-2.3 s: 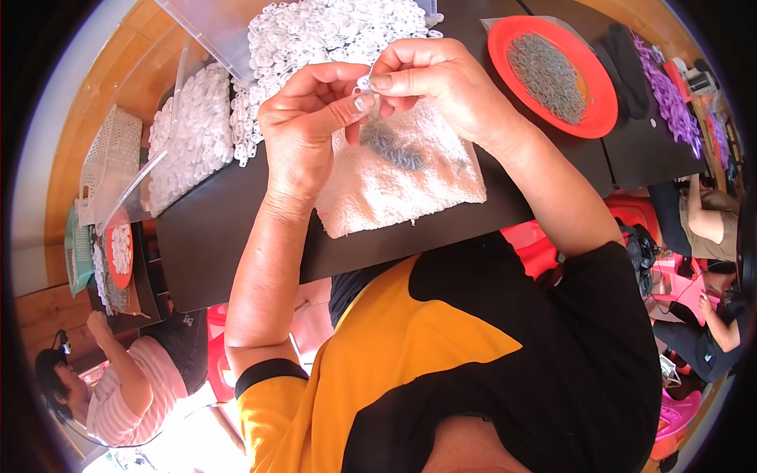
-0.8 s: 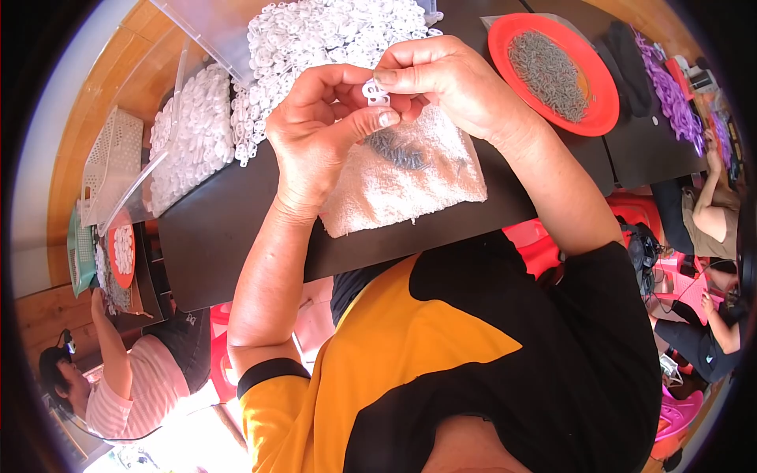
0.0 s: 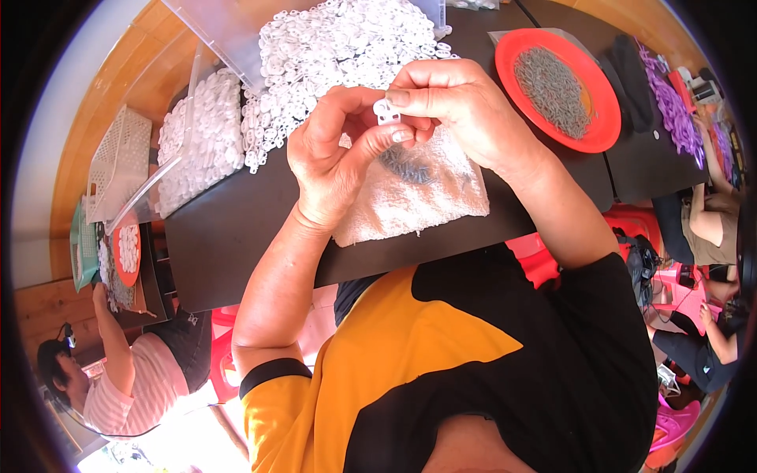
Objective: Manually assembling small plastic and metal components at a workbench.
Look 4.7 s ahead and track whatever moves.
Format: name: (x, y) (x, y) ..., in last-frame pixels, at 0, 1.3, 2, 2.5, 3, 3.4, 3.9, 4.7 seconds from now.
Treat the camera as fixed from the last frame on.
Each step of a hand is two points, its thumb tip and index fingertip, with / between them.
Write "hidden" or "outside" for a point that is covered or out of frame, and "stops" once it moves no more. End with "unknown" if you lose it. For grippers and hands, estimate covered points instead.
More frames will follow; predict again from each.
white plastic roller assembly: (386, 111) (269, 77) hidden hidden hidden hidden hidden hidden
white plastic eyelet piece: hidden hidden hidden hidden hidden hidden (386, 85) (369, 101)
small white wheel with metal pin: hidden hidden (449, 175) (423, 136) (388, 109) (404, 89) (401, 80) (375, 99)
left hand: (403, 130)/(380, 104) (259, 81)/(255, 77) (372, 152)/(368, 142) (407, 133)/(412, 141) (371, 104)/(382, 113) (371, 72)/(369, 66) (377, 79)/(377, 82) (359, 103)/(363, 98)
right hand: (396, 94)/(396, 113) (417, 100)/(417, 103) (453, 172)/(451, 176) (434, 133)/(435, 126) (396, 103)/(394, 103) (413, 87)/(416, 88) (407, 78)/(410, 81) (383, 95)/(383, 95)

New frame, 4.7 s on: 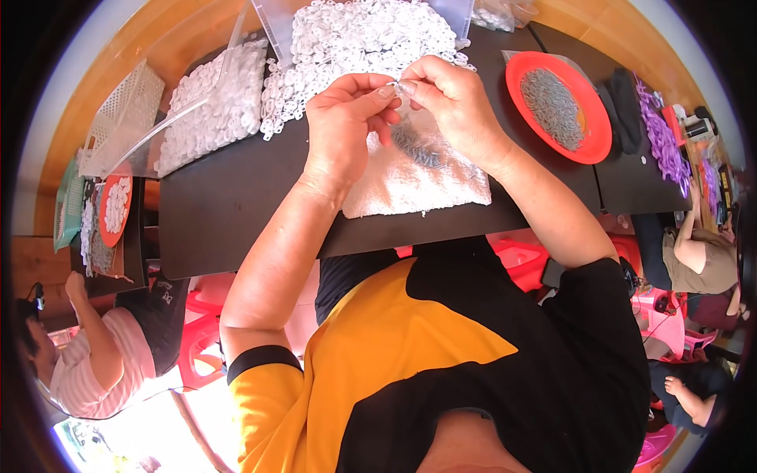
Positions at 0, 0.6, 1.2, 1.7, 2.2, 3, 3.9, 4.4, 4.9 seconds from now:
white plastic eyelet piece: (394, 88) (391, 90) (392, 92) (393, 93) (395, 97) (392, 94) (369, 92) stops
left hand: (386, 87)/(388, 85) (385, 93)/(387, 90) (388, 97)/(387, 95) (388, 98)/(388, 96) (390, 102)/(390, 100) (387, 98)/(388, 100) (361, 90)/(365, 93) (366, 90)/(368, 93) (368, 91)/(371, 93)
right hand: (408, 84)/(407, 85) (411, 90)/(408, 88) (410, 93)/(410, 92) (405, 95)/(405, 101) (407, 97)/(407, 100) (415, 97)/(407, 90) (427, 90)/(425, 86) (424, 72)/(422, 62) (422, 72)/(429, 61)

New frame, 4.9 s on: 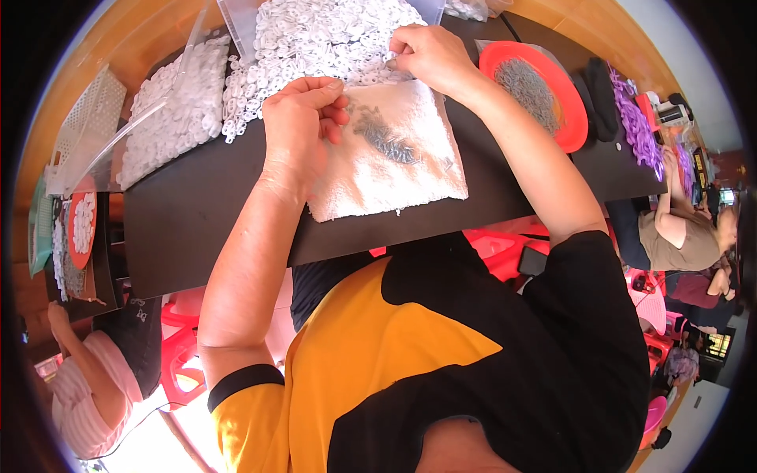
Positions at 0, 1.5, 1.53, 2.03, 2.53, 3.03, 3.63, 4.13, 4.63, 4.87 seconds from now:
white plastic eyelet piece: (344, 84) (352, 86) (352, 86) (354, 87) (356, 89) (353, 86) (355, 89) (357, 88) (362, 92) (379, 89)
small white plastic wheel: (393, 57) (399, 104) (398, 103) (397, 103) (384, 95) (367, 76) (369, 78) (372, 79) (364, 88) hidden
right hand: (393, 63)/(400, 52) (403, 103)/(402, 100) (401, 102)/(403, 98) (408, 105)/(403, 95) (389, 97)/(396, 93) (376, 75)/(370, 81) (377, 78)/(373, 86) (380, 80)/(378, 88) (376, 87)/(373, 95) (386, 78)/(387, 91)

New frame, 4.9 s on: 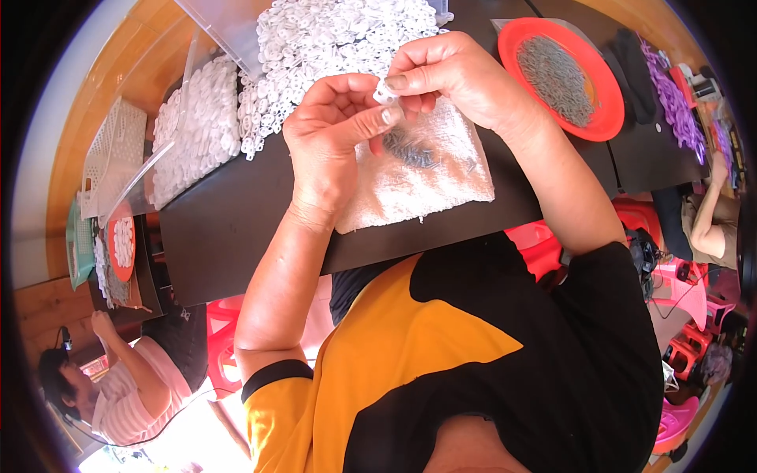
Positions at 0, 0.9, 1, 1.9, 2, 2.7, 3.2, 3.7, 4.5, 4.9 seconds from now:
white plastic eyelet piece: (384, 92) (384, 111) (383, 110) (384, 125) (385, 116) (384, 126) (382, 111) (388, 107) (341, 92) (118, 116)
left hand: (386, 102)/(375, 87) (402, 124)/(378, 100) (401, 125)/(376, 100) (412, 140)/(383, 114) (411, 138)/(384, 108) (407, 140)/(382, 116) (403, 124)/(382, 96) (398, 122)/(381, 99) (354, 101)/(332, 85) (117, 121)/(111, 118)
right hand: (389, 80)/(394, 92) (389, 95)/(394, 117) (390, 96)/(395, 117) (389, 112)/(396, 131) (390, 103)/(395, 124) (385, 117)/(392, 136) (390, 99)/(391, 116) (391, 95)/(400, 113) (399, 75)/(400, 86) (412, 79)/(403, 78)

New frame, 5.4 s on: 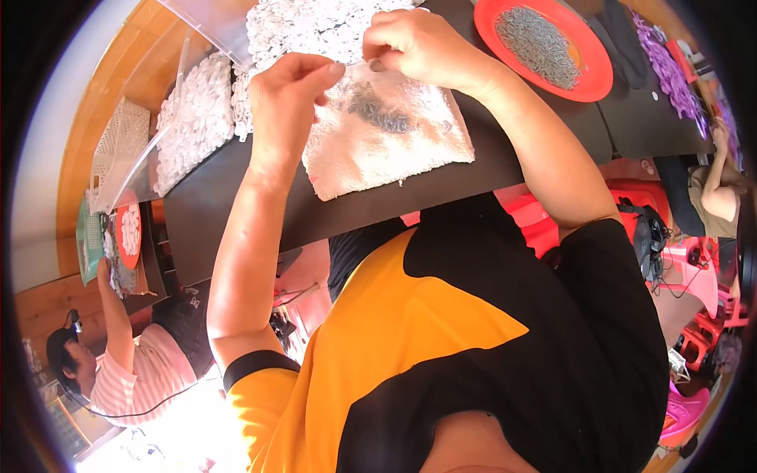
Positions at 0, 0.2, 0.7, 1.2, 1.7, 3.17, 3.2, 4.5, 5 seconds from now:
small white wheel with metal pin: (369, 63) (358, 64) (423, 83) (452, 124) (409, 84) (403, 79) (403, 76) (342, 63) (340, 63)
white plastic eyelet piece: hidden hidden hidden hidden (358, 89) (349, 71) (349, 70) (338, 66) (336, 67)
left hand: (331, 68)/(331, 70) (350, 47)/(363, 65) (351, 85)/(349, 82) (340, 104)/(338, 99) (351, 94)/(353, 87) (340, 72)/(344, 71) (342, 72)/(345, 71) (335, 68)/(338, 69) (332, 70)/(335, 71)
right hand: (378, 61)/(378, 55) (367, 62)/(372, 52) (438, 87)/(436, 80) (461, 123)/(460, 118) (416, 82)/(414, 77) (414, 72)/(408, 70) (413, 70)/(407, 68) (351, 60)/(350, 55) (352, 62)/(347, 60)

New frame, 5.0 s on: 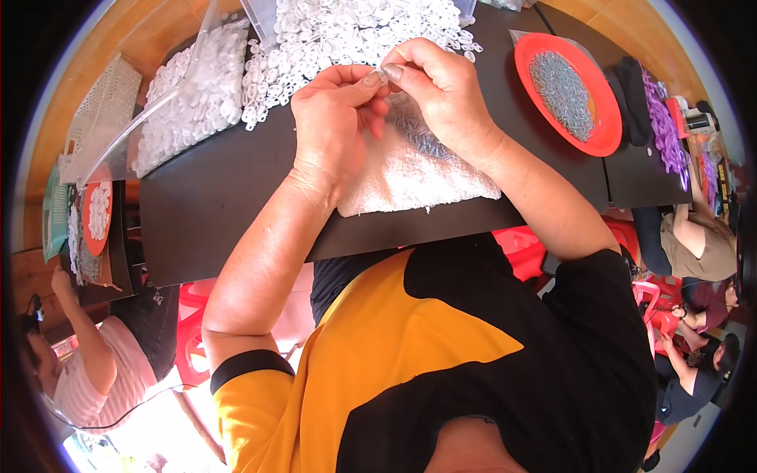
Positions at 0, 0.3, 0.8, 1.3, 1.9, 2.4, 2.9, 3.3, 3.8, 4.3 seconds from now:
white plastic eyelet piece: (377, 73) (381, 74) (382, 74) (389, 76) (395, 87) (383, 86) (388, 86) (381, 72) stops
right hand: (396, 73)/(391, 68) (405, 75)/(400, 69) (401, 70)/(398, 65) (400, 63)/(397, 62) (398, 65)/(399, 65) (394, 71)/(392, 67) (399, 73)/(396, 66) (399, 72)/(397, 66) (402, 68)/(400, 63) (404, 68)/(407, 65)

